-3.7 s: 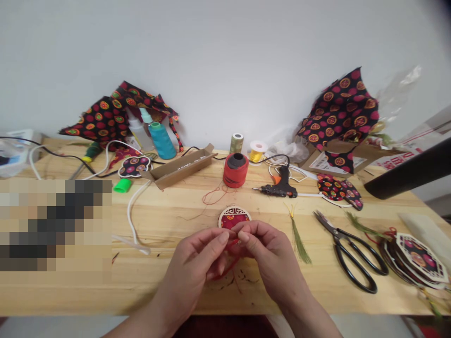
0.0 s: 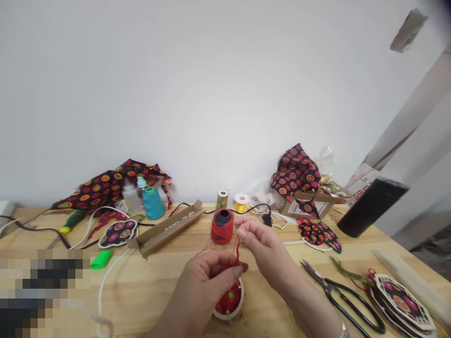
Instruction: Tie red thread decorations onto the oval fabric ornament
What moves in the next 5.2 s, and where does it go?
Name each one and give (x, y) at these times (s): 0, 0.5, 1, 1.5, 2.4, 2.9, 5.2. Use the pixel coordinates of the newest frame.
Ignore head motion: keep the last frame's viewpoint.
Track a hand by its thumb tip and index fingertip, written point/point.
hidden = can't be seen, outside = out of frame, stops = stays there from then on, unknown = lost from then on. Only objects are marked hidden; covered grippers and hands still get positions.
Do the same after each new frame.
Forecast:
red thread bundle: (237, 253) (293, 333) (233, 307) (232, 311) (235, 311) (228, 277) (213, 277)
red thread spool: (223, 227) (223, 227) (223, 227) (213, 219) (210, 217) stops
left hand: (247, 264)/(243, 265) (230, 283)/(234, 293) (237, 272)/(237, 300) (233, 271)/(232, 300) (222, 251)/(233, 246) (232, 262)/(236, 268) (216, 249)/(213, 249)
right hand: (238, 229)/(239, 242) (278, 292)/(281, 303) (231, 239)/(229, 234) (210, 227)/(215, 216) (228, 255)/(229, 258) (231, 253)/(233, 260) outside

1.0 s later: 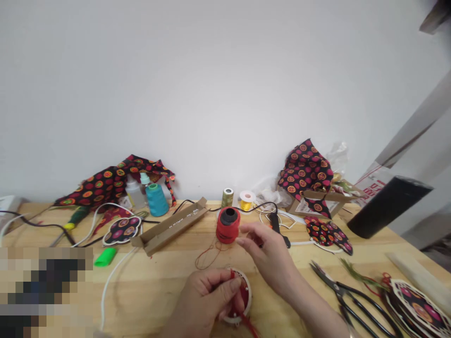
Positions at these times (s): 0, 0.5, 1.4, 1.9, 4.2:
red thread bundle: (242, 315) (241, 317) (244, 316) (235, 280) (220, 279)
red thread spool: (228, 225) (218, 218) stops
left hand: (246, 276)/(246, 306) (241, 274)/(240, 305) (229, 252)/(240, 246) (239, 264)/(243, 270) (223, 250)/(219, 249)
right hand: (238, 239)/(236, 234) (215, 225)/(220, 214) (235, 256)/(236, 259) (238, 255)/(241, 262) outside

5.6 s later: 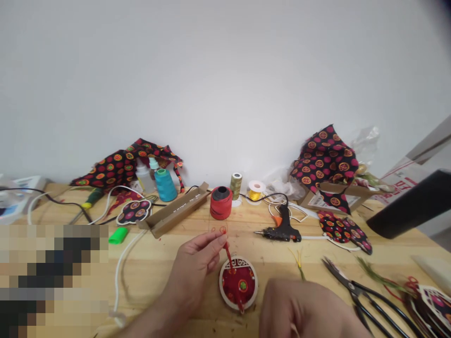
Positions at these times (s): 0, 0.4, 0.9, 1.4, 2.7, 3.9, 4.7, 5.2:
red thread bundle: (233, 272) (239, 287) (240, 285) (241, 288) (240, 286) (241, 288) stops
left hand: (228, 237)/(227, 238) (238, 247)/(237, 246) (238, 244)/(241, 245) (240, 251)/(239, 251) (239, 250)/(238, 246) (240, 252)/(240, 250) (240, 252)/(240, 250) (241, 254)/(242, 260)
right hand: outside (238, 257)/(235, 256) (241, 254)/(236, 259) (241, 258)/(236, 265) (242, 250)/(237, 259) (245, 255)/(240, 261) (243, 254)/(238, 258) (247, 260)/(243, 263)

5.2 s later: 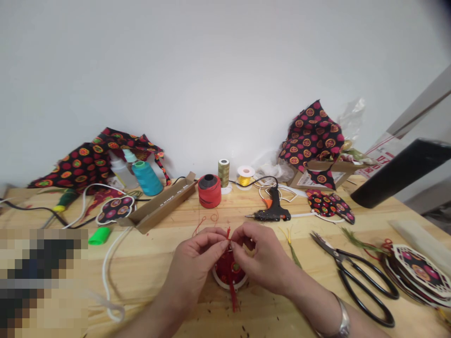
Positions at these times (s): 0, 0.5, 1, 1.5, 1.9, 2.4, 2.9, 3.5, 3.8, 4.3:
red thread bundle: (230, 274) (230, 273) (231, 274) (225, 238) (232, 236) (217, 251) (222, 272) (226, 272) (227, 265) (227, 264)
left hand: (229, 241)/(231, 245) (228, 239)/(230, 240) (229, 243)/(230, 243) (210, 238)/(209, 236) (212, 246)/(212, 243) (215, 236)/(218, 235) (228, 242)/(232, 241) (232, 244)/(233, 248) (228, 240)/(234, 245) (232, 241)/(236, 249)
right hand: (236, 245)/(232, 248) (236, 243)/(229, 242) (238, 244)/(234, 251) (248, 234)/(245, 241) (256, 222)/(254, 227) (281, 215)/(268, 250) (235, 238)/(228, 219) (228, 243)/(231, 242) (231, 235)/(236, 237) (231, 232)/(236, 241)

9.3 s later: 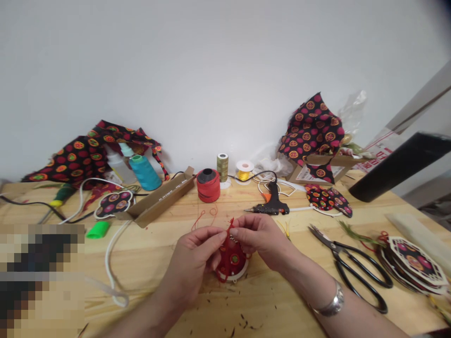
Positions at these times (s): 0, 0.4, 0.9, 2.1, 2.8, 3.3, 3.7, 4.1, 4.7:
red thread bundle: (225, 253) (225, 254) (225, 254) (225, 255) (226, 255) (224, 254) (223, 254) (217, 259) (227, 242)

